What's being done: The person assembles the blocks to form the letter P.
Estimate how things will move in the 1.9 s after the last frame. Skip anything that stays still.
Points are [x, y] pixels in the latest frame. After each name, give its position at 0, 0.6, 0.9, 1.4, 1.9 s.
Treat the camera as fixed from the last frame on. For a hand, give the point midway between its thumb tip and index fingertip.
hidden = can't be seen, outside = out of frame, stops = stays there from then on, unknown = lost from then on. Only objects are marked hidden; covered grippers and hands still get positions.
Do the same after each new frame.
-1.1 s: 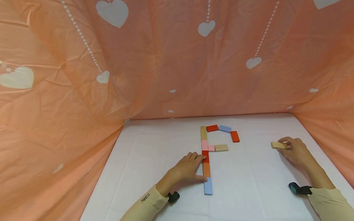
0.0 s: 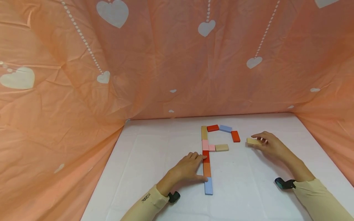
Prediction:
natural wooden block: [254, 142] [240, 144] [237, 145] stops
right hand: [250, 143] [238, 145] [234, 147] [232, 147] [231, 147]

